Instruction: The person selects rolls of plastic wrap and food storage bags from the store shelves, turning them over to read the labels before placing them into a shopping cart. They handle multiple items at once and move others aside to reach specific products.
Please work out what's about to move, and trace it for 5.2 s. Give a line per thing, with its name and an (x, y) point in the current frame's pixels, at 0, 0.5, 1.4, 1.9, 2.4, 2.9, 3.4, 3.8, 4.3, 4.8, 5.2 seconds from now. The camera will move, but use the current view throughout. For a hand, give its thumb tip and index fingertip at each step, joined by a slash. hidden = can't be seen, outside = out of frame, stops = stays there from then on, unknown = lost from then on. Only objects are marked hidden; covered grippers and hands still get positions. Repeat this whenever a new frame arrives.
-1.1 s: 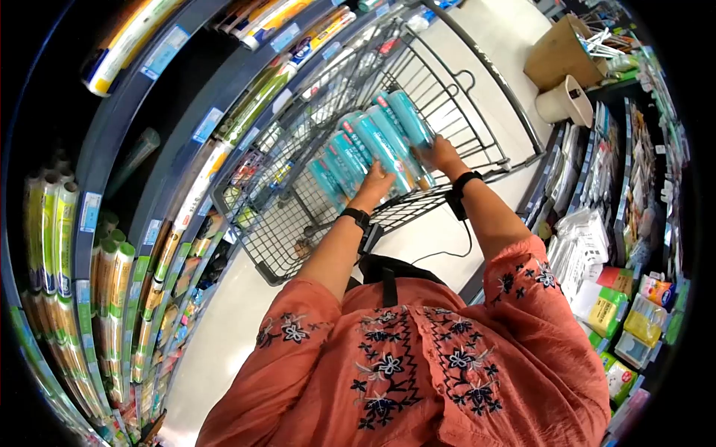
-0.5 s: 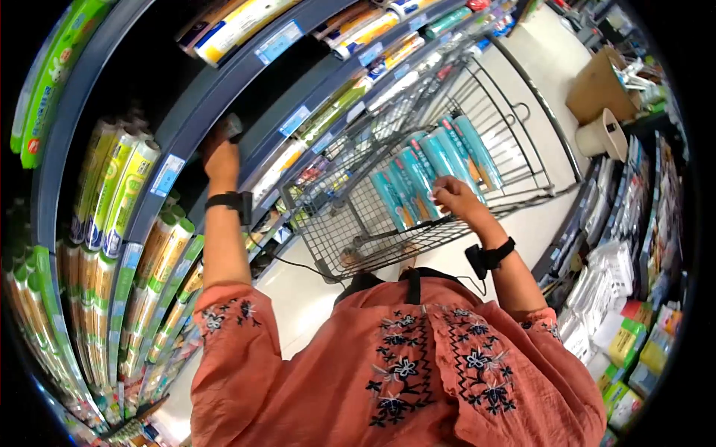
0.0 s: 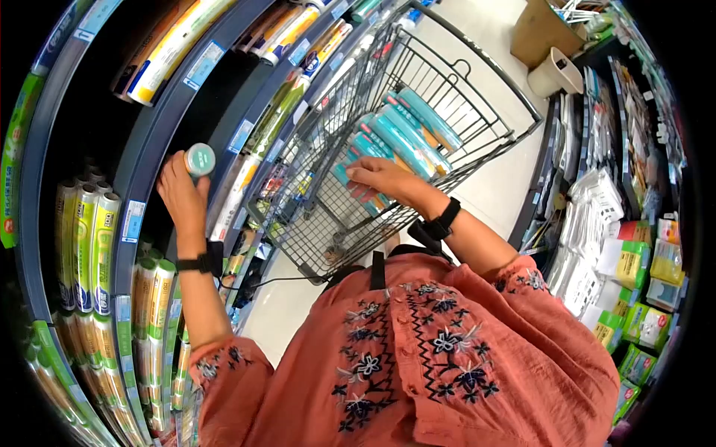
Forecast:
teal wrapped roll of bags: (198, 163) (361, 152) (423, 116) (418, 121) (425, 120) stops
bunch of orange and green storage bag rolls: (152, 297) (152, 297) (152, 297) (152, 297) (152, 297) (152, 297) (156, 301) (157, 305) (156, 310) (159, 319) (159, 329)
left hand: (201, 178)/(183, 150) (366, 208)/(370, 172) (323, 258)/(302, 243) (294, 282)/(272, 274) (188, 329)/(195, 315) (157, 324)/(168, 315) (154, 319)/(165, 303) (151, 322)/(167, 304) (147, 330)/(158, 304) (151, 343)/(159, 314) (157, 351)/(158, 322)
right hand: (348, 172)/(347, 176) (352, 147)/(353, 150) (418, 127)/(423, 118) (403, 116)/(411, 105) (247, 207)/(254, 202) (136, 248)/(144, 239) (138, 243)/(143, 237) (136, 246)/(142, 241) (133, 253)/(140, 250) (141, 281)/(156, 281) (132, 323)/(146, 309)

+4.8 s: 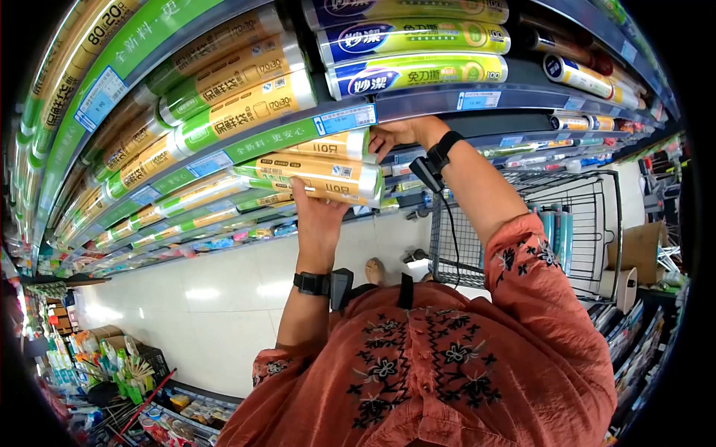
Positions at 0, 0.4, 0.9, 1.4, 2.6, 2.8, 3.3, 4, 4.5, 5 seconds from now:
bunch of orange and green storage bag rolls: (312, 170) (312, 179) (336, 219) (381, 239) (508, 227) (493, 228) (483, 226) (478, 222) (473, 222) (486, 221)
left hand: (289, 181)/(321, 167) (286, 197)/(313, 172) (314, 243)/(339, 217) (363, 270)/(378, 241) (510, 214)/(507, 226) (497, 216)/(495, 228) (480, 229)/(472, 231) (487, 248)/(470, 247) (459, 235)/(444, 222) (488, 231)/(476, 221)
right hand: (354, 122)/(355, 140) (323, 141)/(323, 147) (380, 202)/(364, 182) (434, 238)/(406, 205) (529, 226)/(509, 231) (509, 234)/(495, 232) (497, 241)/(489, 241) (482, 256)/(485, 264) (484, 249)/(481, 255) (502, 258)/(498, 263)

